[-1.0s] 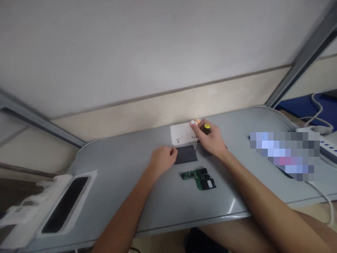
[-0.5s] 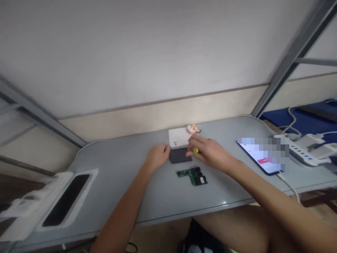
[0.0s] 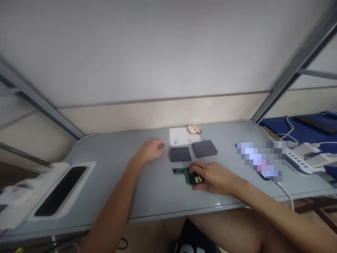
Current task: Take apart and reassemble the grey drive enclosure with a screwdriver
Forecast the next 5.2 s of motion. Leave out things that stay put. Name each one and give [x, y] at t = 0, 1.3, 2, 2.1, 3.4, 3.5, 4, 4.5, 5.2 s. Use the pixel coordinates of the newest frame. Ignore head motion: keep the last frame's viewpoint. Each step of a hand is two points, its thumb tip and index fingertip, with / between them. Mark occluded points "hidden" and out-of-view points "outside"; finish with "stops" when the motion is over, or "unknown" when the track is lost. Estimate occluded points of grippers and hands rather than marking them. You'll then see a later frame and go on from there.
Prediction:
black and yellow screwdriver: [200, 179] [194, 152] [206, 137] [203, 132] [205, 133] [205, 133] [204, 134] [201, 135] [198, 135]
green circuit board: [190, 175] [183, 151] stops
left hand: [164, 146]/[164, 149] [169, 151]/[170, 154] [184, 154]/[185, 145] [186, 157]/[188, 146] [188, 159]/[189, 149] [188, 159]/[189, 149] [188, 159]/[189, 150] [183, 150]/[182, 147] [182, 148]/[182, 150]
right hand: [194, 188]/[191, 173] [188, 156]/[185, 153] [205, 125]/[197, 129] [208, 119]/[198, 125] [217, 117]/[208, 129] [216, 117]/[208, 129] [214, 117]/[207, 130] [212, 118]/[204, 131] [206, 119]/[200, 128]

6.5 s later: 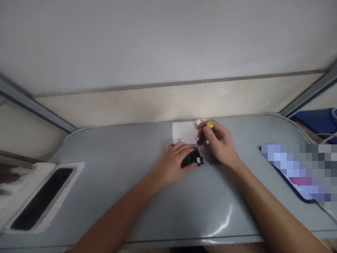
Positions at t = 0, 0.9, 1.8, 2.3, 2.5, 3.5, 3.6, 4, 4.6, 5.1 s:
black and yellow screwdriver: [202, 137] [209, 134] [207, 134] [207, 134] [205, 137] [210, 135] [208, 135] stops
left hand: [196, 164]/[196, 152] [196, 163]/[193, 159] stops
right hand: [204, 127]/[199, 132] [221, 114]/[205, 125] [217, 121]/[210, 135] [219, 120]/[206, 132] [216, 119]/[205, 129] [220, 115]/[209, 127] [221, 113]/[207, 124] [219, 115]/[210, 127] [223, 114]/[206, 121] [219, 116]/[208, 121]

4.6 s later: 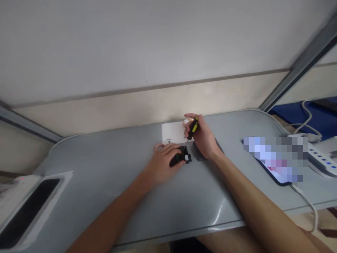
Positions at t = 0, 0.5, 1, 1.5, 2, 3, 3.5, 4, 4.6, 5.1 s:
black and yellow screwdriver: [191, 132] [190, 134] [188, 133] [190, 134] [194, 134] [196, 133] [194, 136] [194, 133] [192, 132] [198, 125]
right hand: [202, 114]/[190, 121] [199, 115]/[190, 121] [196, 116]/[189, 123] [193, 118]/[191, 125] [195, 116]/[198, 126] [196, 115]/[195, 124] [197, 115]/[193, 125] [200, 113]/[194, 124] [194, 119]/[192, 122] [203, 114]/[204, 116]

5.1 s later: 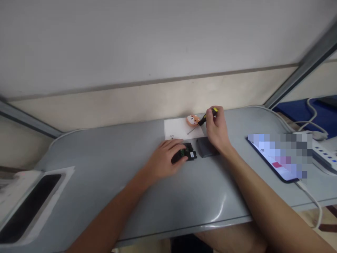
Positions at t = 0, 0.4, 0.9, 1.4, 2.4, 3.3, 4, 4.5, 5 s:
black and yellow screwdriver: [203, 121] [198, 122] [196, 123] [195, 124] [187, 130] [177, 129] [178, 130] [184, 132] [184, 131]
left hand: [185, 156]/[186, 149] [175, 143]/[176, 138] [174, 142]/[174, 143] [174, 142]/[174, 143] [166, 145]/[172, 146] stops
right hand: [208, 109]/[208, 111] [210, 107]/[206, 115] [206, 108]/[203, 117] [204, 110]/[201, 117] [192, 120]/[191, 121] [170, 118]/[174, 123] [173, 119]/[173, 122] [187, 110]/[187, 119] [187, 110]/[188, 120]

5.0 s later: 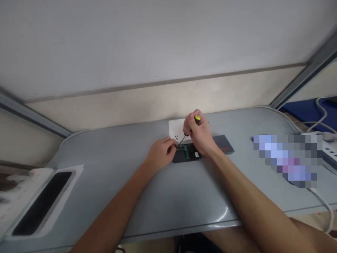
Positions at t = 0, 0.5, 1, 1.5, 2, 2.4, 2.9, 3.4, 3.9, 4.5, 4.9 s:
black and yellow screwdriver: [189, 131] [190, 130] [189, 131] [188, 133] [193, 127] [220, 148] [208, 153] [210, 128] [200, 126] [201, 124] [201, 130]
grey enclosure base tray: [184, 155] [185, 155] [184, 155] [184, 155] [183, 155] [184, 155] [185, 157] [190, 157] [196, 157] [192, 149] [192, 149]
grey enclosure cover: [220, 145] [220, 145] [220, 145] [220, 145] [220, 145] [211, 147] [199, 153] [198, 152] [195, 151] [192, 143] [192, 142]
left hand: [172, 146]/[178, 147] [172, 146]/[178, 147] [172, 146]/[178, 147] [173, 146]/[178, 148] [173, 146]/[178, 148] [178, 164]/[178, 143] [187, 165]/[184, 144] [189, 169]/[189, 147] [184, 155]/[184, 149] [184, 147]/[182, 146] [185, 152]/[181, 142]
right hand: [193, 110]/[193, 120] [193, 108]/[193, 120] [193, 109]/[193, 120] [190, 111]/[188, 120] [190, 112]/[189, 118] [218, 157]/[204, 142] [203, 164]/[192, 149] [203, 123]/[196, 123] [211, 112]/[201, 123] [216, 108]/[206, 121] [210, 111]/[205, 125]

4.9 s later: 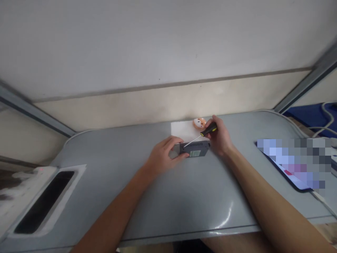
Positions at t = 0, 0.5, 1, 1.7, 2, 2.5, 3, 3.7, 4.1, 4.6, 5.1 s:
black and yellow screwdriver: [204, 133] [203, 134] [203, 134] [204, 133] [203, 134] [198, 130] [201, 128] [214, 131] [214, 133] [214, 133] [200, 131]
grey enclosure base tray: [195, 152] [194, 151] [195, 152] [195, 151] [195, 152] [194, 152] [191, 152] [192, 153] [195, 153] [195, 153] [184, 153]
grey enclosure cover: [195, 145] [194, 144] [195, 145] [195, 144] [195, 145] [194, 145] [191, 145] [191, 146] [194, 145] [194, 144] [185, 146]
left hand: [187, 154]/[184, 144] [187, 153]/[184, 147] [186, 152]/[184, 148] [187, 152]/[184, 149] [186, 152]/[183, 150] [172, 142]/[175, 144] [179, 151]/[183, 146] [187, 149]/[191, 149] [189, 153]/[197, 149] [189, 153]/[196, 149] [163, 136]/[169, 134]
right hand: [213, 114]/[208, 128] [211, 115]/[207, 129] [211, 115]/[207, 128] [211, 116]/[207, 129] [212, 115]/[207, 128] [207, 117]/[201, 127] [212, 114]/[205, 124] [220, 116]/[220, 125] [219, 118]/[219, 125] [219, 117]/[219, 125] [208, 119]/[203, 127]

